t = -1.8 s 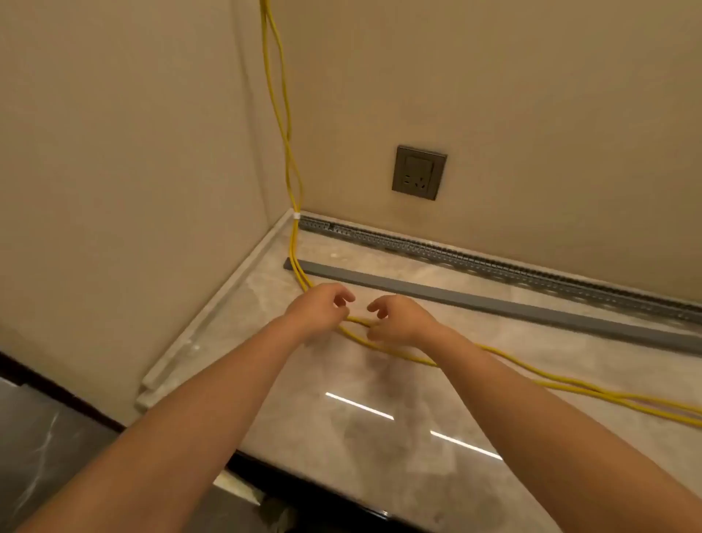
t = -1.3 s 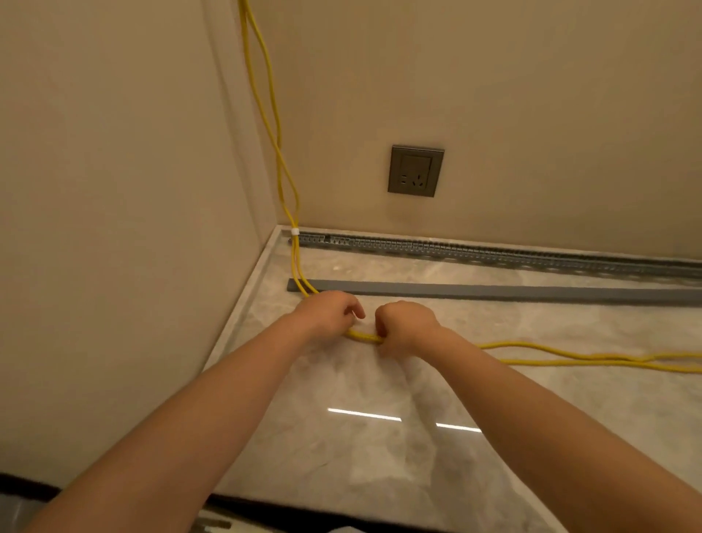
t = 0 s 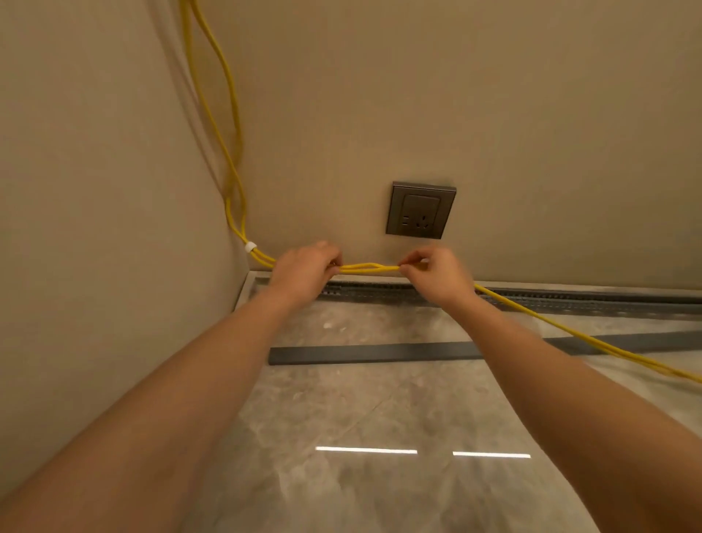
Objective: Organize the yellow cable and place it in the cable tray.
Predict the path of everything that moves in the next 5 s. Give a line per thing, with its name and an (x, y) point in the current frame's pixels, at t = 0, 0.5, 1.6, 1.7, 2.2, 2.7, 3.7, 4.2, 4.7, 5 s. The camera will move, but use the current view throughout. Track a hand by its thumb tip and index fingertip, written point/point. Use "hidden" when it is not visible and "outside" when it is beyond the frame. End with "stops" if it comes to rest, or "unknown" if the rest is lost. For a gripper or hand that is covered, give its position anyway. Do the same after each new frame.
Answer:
yellow cable: (369, 268) (365, 284) (339, 291) (334, 291) (336, 295) (330, 298) (396, 303) (429, 311) (430, 307) (435, 306)
left hand: (338, 266)/(339, 263) (332, 275)/(337, 274) (318, 298)/(328, 281) (316, 298)/(326, 281) (306, 297)/(303, 287) (292, 295)/(284, 283) (384, 307)/(385, 292) (402, 301)/(401, 294) (405, 296)/(394, 296) (410, 297)/(405, 298)
right hand: (401, 263)/(397, 264) (397, 278)/(387, 276) (361, 288)/(355, 291) (350, 292)/(348, 293) (363, 292)/(356, 293) (367, 293)/(357, 293) (406, 310)/(399, 284) (464, 320)/(462, 303) (456, 303)/(463, 303) (460, 296)/(462, 297)

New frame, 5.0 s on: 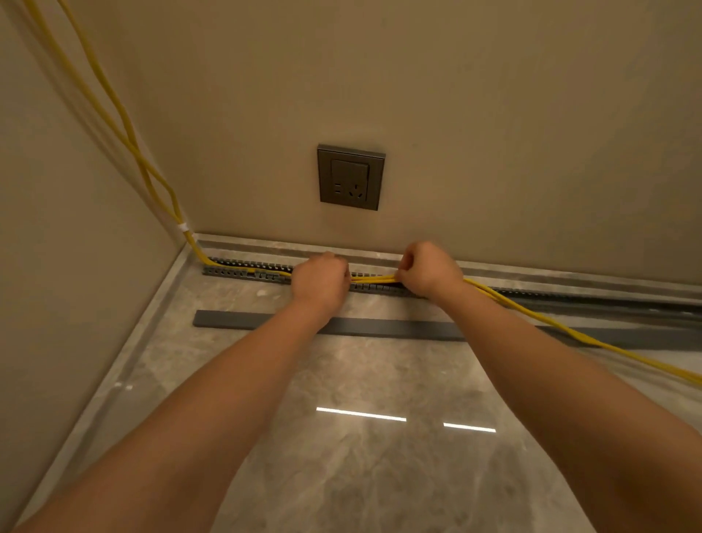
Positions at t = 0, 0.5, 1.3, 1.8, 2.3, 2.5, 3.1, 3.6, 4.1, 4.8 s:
yellow cable: (373, 280) (395, 283) (429, 290) (432, 291) (453, 291) (455, 288) (479, 293) (492, 295) (508, 295) (517, 298)
left hand: (346, 270)/(344, 270) (384, 283)/(384, 280) (380, 281)/(387, 276) (387, 283)/(390, 283) (439, 288)/(438, 287) (438, 288)/(437, 288) (437, 287)/(440, 286) (455, 293)/(452, 291) (495, 291)/(497, 289) (499, 299)/(504, 290)
right hand: (399, 272)/(400, 273) (403, 278)/(406, 278) (457, 286)/(461, 292) (464, 280)/(457, 278) (464, 287)/(456, 289) (468, 283)/(457, 283) (500, 290)/(507, 293) (518, 291)/(519, 293) (516, 290)/(514, 293) (525, 291)/(541, 289)

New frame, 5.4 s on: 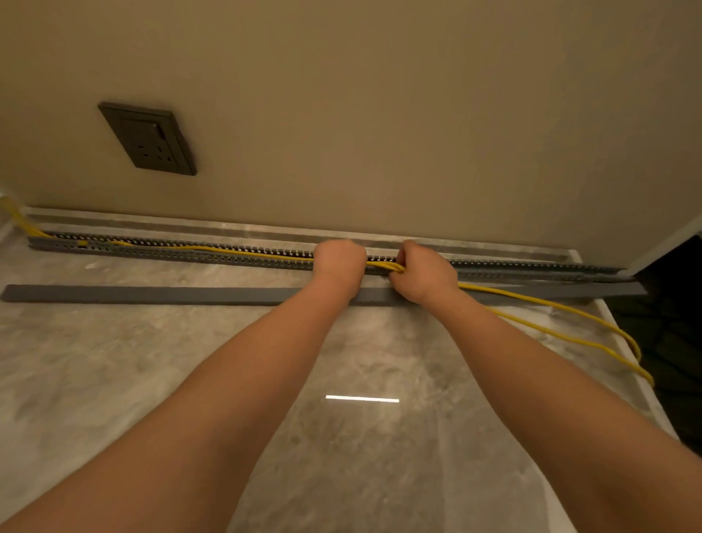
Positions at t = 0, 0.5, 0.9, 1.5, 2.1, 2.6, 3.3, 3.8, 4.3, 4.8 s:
yellow cable: (382, 265) (382, 256) (393, 262) (416, 263) (440, 264) (438, 264) (449, 266) (478, 267) (493, 267) (494, 268)
left hand: (344, 257)/(349, 257) (349, 256)/(351, 256) (378, 259)/(380, 262) (388, 260)/(389, 260) (397, 270)/(398, 266) (396, 266)/(398, 267) (436, 266)/(439, 267) (442, 263)/(440, 261) (447, 269)/(450, 266) (453, 267)/(463, 271)
right hand: (396, 271)/(401, 263) (397, 248)/(401, 253) (400, 257)/(399, 260) (423, 267)/(420, 256) (456, 268)/(462, 267) (455, 263)/(464, 263) (463, 261)/(459, 266) (496, 273)/(502, 262) (517, 272)/(523, 270) (509, 265)/(518, 269)

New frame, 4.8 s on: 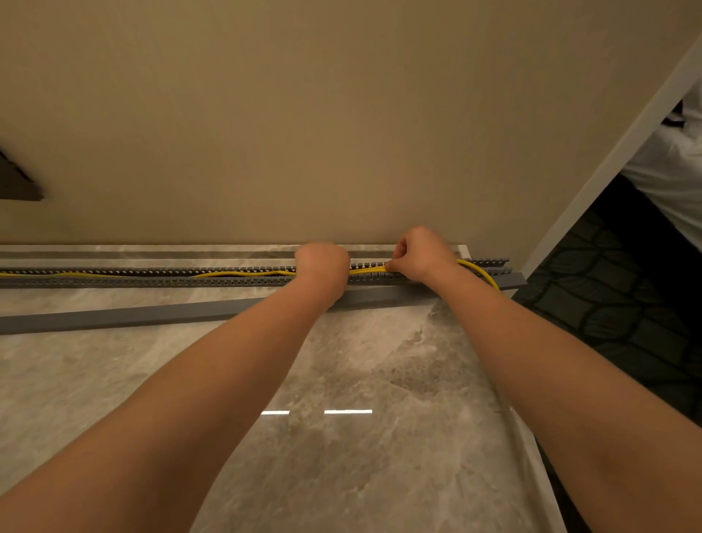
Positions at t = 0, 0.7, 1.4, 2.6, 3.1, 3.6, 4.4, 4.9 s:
yellow cable: (367, 270) (305, 267) (416, 266) (426, 271) (454, 277) (553, 275) (571, 273) (569, 277)
left hand: (325, 272)/(333, 276) (369, 271)/(371, 272) (375, 278)/(381, 275) (430, 262)/(428, 263) (429, 269)/(429, 270) (439, 274)/(436, 269) (438, 275)/(440, 271) (437, 277)/(441, 274)
right hand: (385, 265)/(393, 269) (396, 266)/(392, 270) (449, 274)/(446, 264) (442, 261)/(448, 261) (472, 270)/(469, 258) (480, 276)/(485, 276) (511, 267)/(493, 265) (510, 263)/(498, 266)

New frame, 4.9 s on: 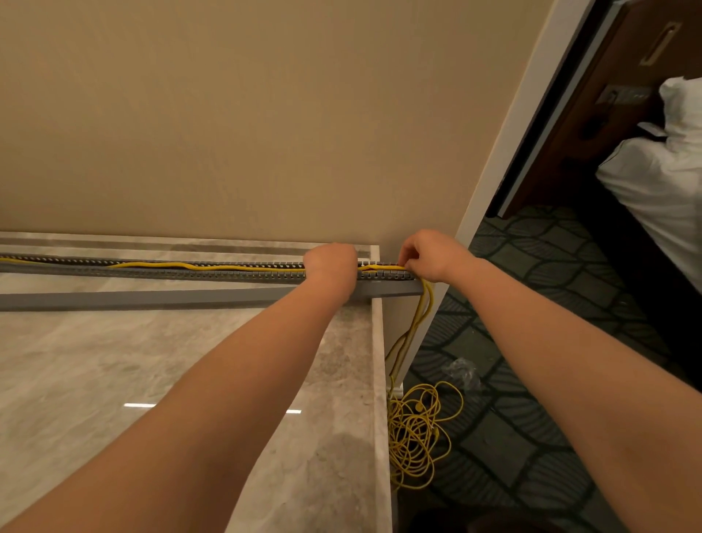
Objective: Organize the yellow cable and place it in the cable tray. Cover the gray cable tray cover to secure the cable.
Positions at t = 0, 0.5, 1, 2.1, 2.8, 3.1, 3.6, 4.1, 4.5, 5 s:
yellow cable: (378, 268) (372, 268) (187, 275) stops
long gray cable tray cover: (186, 298) (186, 298) (185, 298) (191, 242) (193, 261) (196, 267) stops
left hand: (334, 274)/(341, 271) (332, 270)/(334, 279) (350, 298)/(352, 281) (352, 256)/(362, 244) (343, 266)/(355, 262) (371, 281)/(374, 264) (384, 275)/(390, 266) (368, 293)/(366, 279) (369, 289)/(366, 282) (374, 278)/(371, 275)
right hand: (409, 263)/(399, 266) (404, 258)/(403, 259) (403, 296)/(393, 284) (407, 263)/(405, 257) (397, 289)/(394, 269) (401, 293)/(398, 269) (400, 282)/(396, 270) (399, 282)/(401, 275) (396, 283)/(401, 278) (382, 292)/(386, 285)

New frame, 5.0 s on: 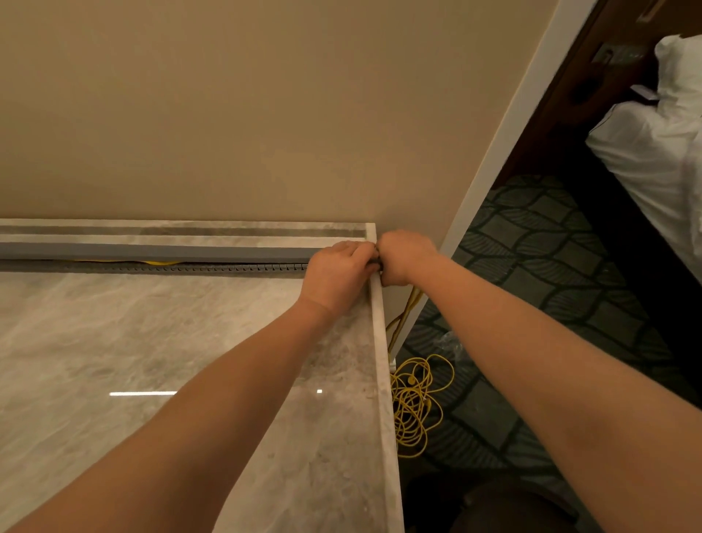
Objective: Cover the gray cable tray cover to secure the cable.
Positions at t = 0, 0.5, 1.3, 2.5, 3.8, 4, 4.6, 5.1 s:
long gray cable tray cover: (175, 254) (181, 253) (184, 253) (89, 262) (37, 262) (9, 263) outside outside
left hand: (373, 261)/(369, 257) (374, 259)/(369, 254) (375, 262)/(372, 258) (245, 276)/(250, 241) outside outside outside outside
right hand: (381, 274)/(384, 266) (382, 264)/(386, 266) (382, 264)/(385, 265) (286, 284)/(281, 251) outside outside outside outside

